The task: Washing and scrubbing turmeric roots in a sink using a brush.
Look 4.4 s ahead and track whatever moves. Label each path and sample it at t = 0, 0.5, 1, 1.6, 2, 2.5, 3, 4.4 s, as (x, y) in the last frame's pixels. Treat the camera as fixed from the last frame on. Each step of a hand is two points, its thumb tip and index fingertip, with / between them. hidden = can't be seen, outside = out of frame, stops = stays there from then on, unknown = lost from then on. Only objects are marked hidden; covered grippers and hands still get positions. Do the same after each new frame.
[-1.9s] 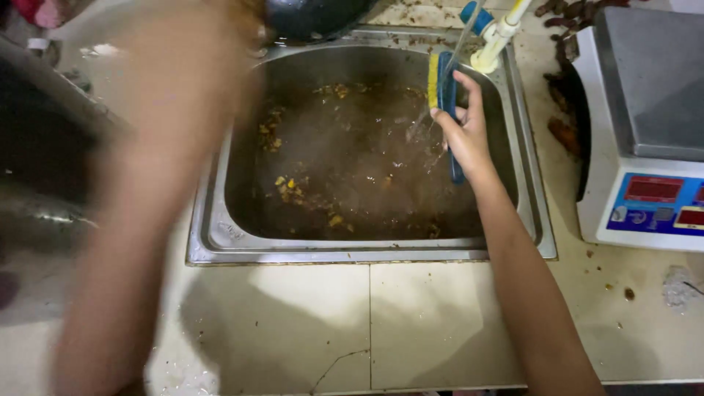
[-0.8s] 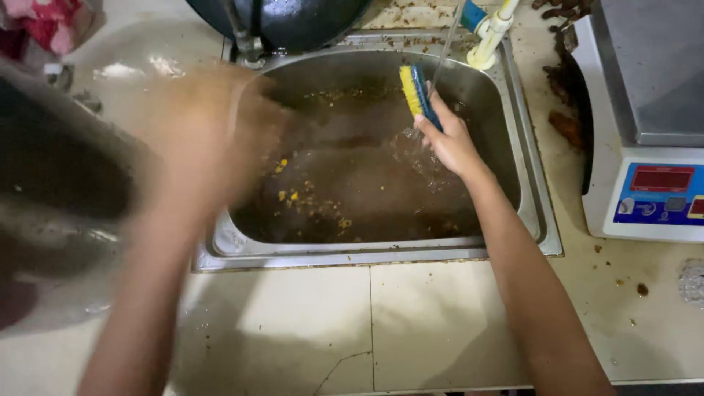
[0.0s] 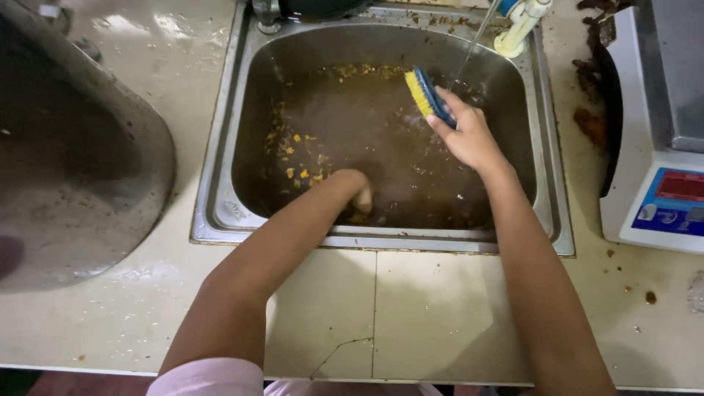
blue scrub brush with yellow bristles: (433, 106) (452, 85) (456, 84) (447, 94) (457, 86) (466, 88) (463, 84) (453, 92)
handful of turmeric roots: hidden (397, 115) (408, 110) (419, 104) (441, 82) (434, 81) (434, 89) (430, 103)
left hand: (363, 221)/(361, 213) (394, 93)/(405, 94) (404, 151)/(404, 121) (415, 80)/(428, 92) (439, 80)/(444, 68) (444, 84)/(445, 62) (428, 70)/(441, 92) (429, 79)/(447, 88)
right hand: (429, 119)/(434, 88) (444, 92)/(458, 65) (450, 94)/(461, 71) (435, 104)/(449, 63) (451, 89)/(470, 53) (457, 88)/(479, 55) (456, 87)/(474, 55) (441, 100)/(458, 60)

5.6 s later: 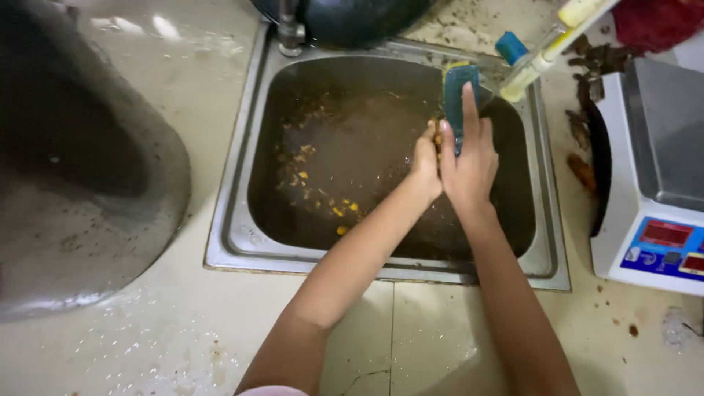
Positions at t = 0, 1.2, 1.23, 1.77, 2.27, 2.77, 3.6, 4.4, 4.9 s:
blue scrub brush with yellow bristles: (459, 116) (477, 138) (475, 138) (453, 140) (451, 140) (452, 141) (446, 142) (448, 143) (465, 119)
handful of turmeric roots: (437, 132) (489, 85) (493, 86) (435, 101) (344, 123) (323, 138) hidden hidden hidden
left hand: (434, 120)/(450, 127) (512, 70)/(510, 53) (516, 70)/(509, 56) (450, 65)/(441, 82) (353, 77)/(349, 114) (340, 141)/(322, 158) unknown
right hand: (445, 124)/(468, 88) (476, 113)/(468, 119) (468, 117)/(463, 122) (439, 124)/(437, 119) (440, 121)/(436, 120) (443, 119)/(433, 118) (437, 120)/(432, 123) (438, 121)/(435, 124) (493, 101)/(455, 92)

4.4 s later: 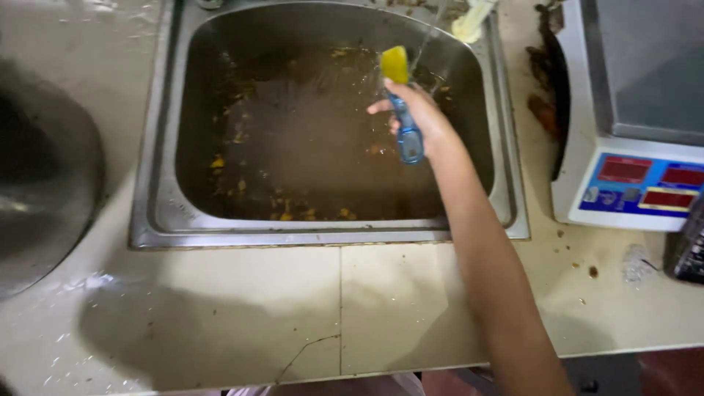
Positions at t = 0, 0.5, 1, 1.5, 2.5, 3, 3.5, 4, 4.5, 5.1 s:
blue scrub brush with yellow bristles: (401, 103) (408, 73) (412, 73) (421, 70) (410, 77) (387, 89) (397, 84) (408, 78) (401, 79) (360, 91)
handful of knobbly turmeric roots: hidden hidden hidden (355, 124) (362, 124) (358, 92) (354, 101) (369, 83) (346, 66) (340, 79)
right hand: (385, 79)/(388, 84) (432, 48)/(397, 43) (442, 46)/(404, 47) (445, 44)/(416, 46) (418, 53)/(402, 48) (382, 77)/(391, 42) (399, 65)/(405, 41) (411, 67)/(417, 39) (410, 65)/(407, 41) (355, 96)/(358, 62)

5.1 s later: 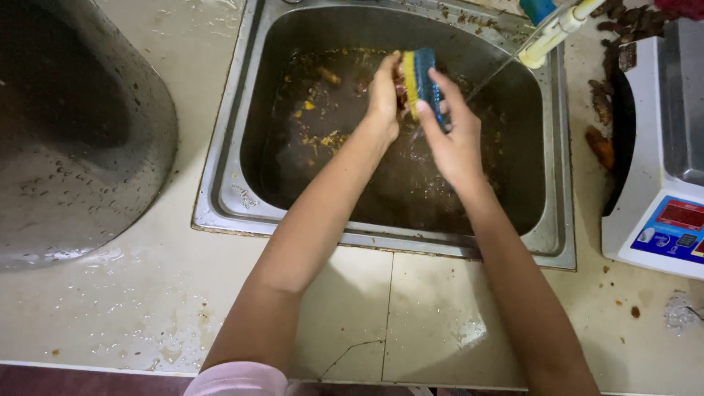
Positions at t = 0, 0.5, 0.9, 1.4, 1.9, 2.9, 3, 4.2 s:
blue scrub brush with yellow bristles: (427, 101) (456, 101) (448, 98) (451, 97) (471, 89) (499, 76) (505, 83) (484, 89)
handful of knobbly turmeric roots: (400, 86) (420, 95) (422, 73) (426, 69) (435, 90) (468, 100) (477, 99) (448, 77)
left hand: (396, 53)/(417, 71) (432, 78)/(436, 75) (423, 62)/(424, 54) (428, 66)/(428, 53) (452, 93)/(452, 69) (469, 105)/(473, 85) (472, 99)/(481, 77) (446, 77)/(448, 65)
right hand: (422, 106)/(431, 72) (455, 87)/(461, 68) (446, 91)/(454, 66) (449, 92)/(457, 66) (465, 83)/(484, 57) (501, 80)/(516, 56) (505, 82)/(520, 61) (480, 82)/(499, 55)

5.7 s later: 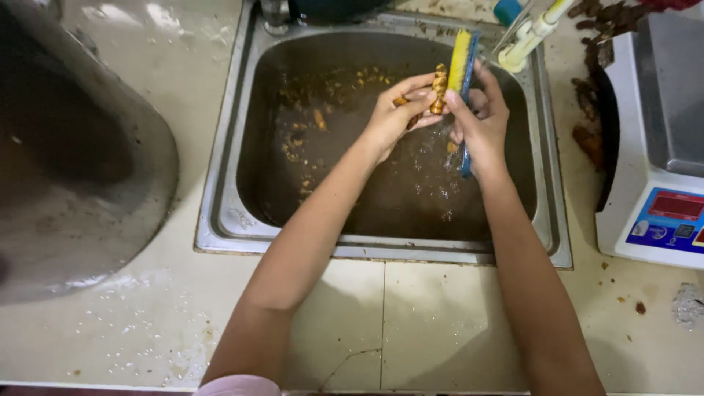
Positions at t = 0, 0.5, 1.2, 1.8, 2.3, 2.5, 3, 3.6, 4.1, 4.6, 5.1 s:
blue scrub brush with yellow bristles: (463, 92) (445, 101) (433, 118) (441, 115) (435, 109) (437, 104) (439, 103) (444, 104) (438, 104) (437, 105) (468, 102)
handful of knobbly turmeric roots: (436, 92) (417, 82) (413, 119) (400, 106) (401, 80) (407, 82) (408, 93) (412, 97) (409, 98) (409, 101) (428, 95)
left hand: (435, 97)/(438, 79) (417, 82)/(420, 64) (418, 111)/(419, 99) (400, 120)/(402, 108) (397, 78)/(399, 67) (405, 81)/(408, 70) (404, 86)/(410, 77) (410, 93)/(418, 79) (407, 83)/(413, 79) (410, 88)/(419, 78) (440, 108)/(434, 81)
right hand: (450, 94)/(472, 62) (443, 98)/(453, 68) (426, 116)/(436, 92) (427, 115)/(445, 83) (425, 110)/(440, 78) (435, 102)/(445, 69) (434, 102)/(445, 71) (440, 101)/(453, 72) (435, 102)/(446, 71) (428, 102)/(447, 70) (448, 95)/(472, 81)

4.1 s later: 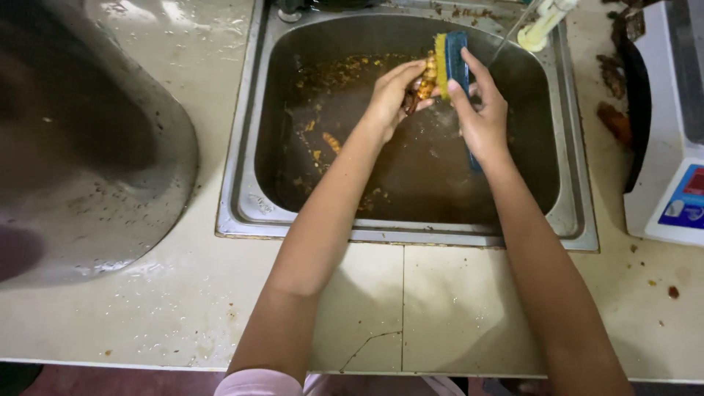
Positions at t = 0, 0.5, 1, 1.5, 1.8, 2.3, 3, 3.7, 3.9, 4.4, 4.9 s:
blue scrub brush with yellow bristles: (456, 86) (455, 87) (487, 83) (488, 84) (488, 87) (490, 83) (481, 91) (476, 97) (479, 94) (477, 91) (484, 85)
handful of knobbly turmeric roots: (425, 81) (425, 85) (445, 78) (448, 82) (447, 84) (451, 83) (446, 86) (441, 93) (442, 92) (442, 96) (436, 85)
left hand: (423, 66)/(429, 63) (426, 71)/(435, 61) (458, 90)/(452, 63) (458, 97)/(454, 73) (458, 100)/(452, 73) (461, 97)/(455, 74) (448, 101)/(450, 78) (436, 103)/(448, 80) (447, 108)/(450, 76) (455, 108)/(450, 86) (428, 81)/(441, 74)
right hand: (453, 83)/(464, 51) (446, 84)/(466, 50) (466, 77)/(491, 61) (462, 81)/(484, 72) (462, 84)/(486, 71) (468, 84)/(491, 67) (457, 87)/(474, 82) (449, 97)/(466, 87) (450, 94)/(472, 83) (455, 95)/(476, 74) (464, 86)/(485, 62)

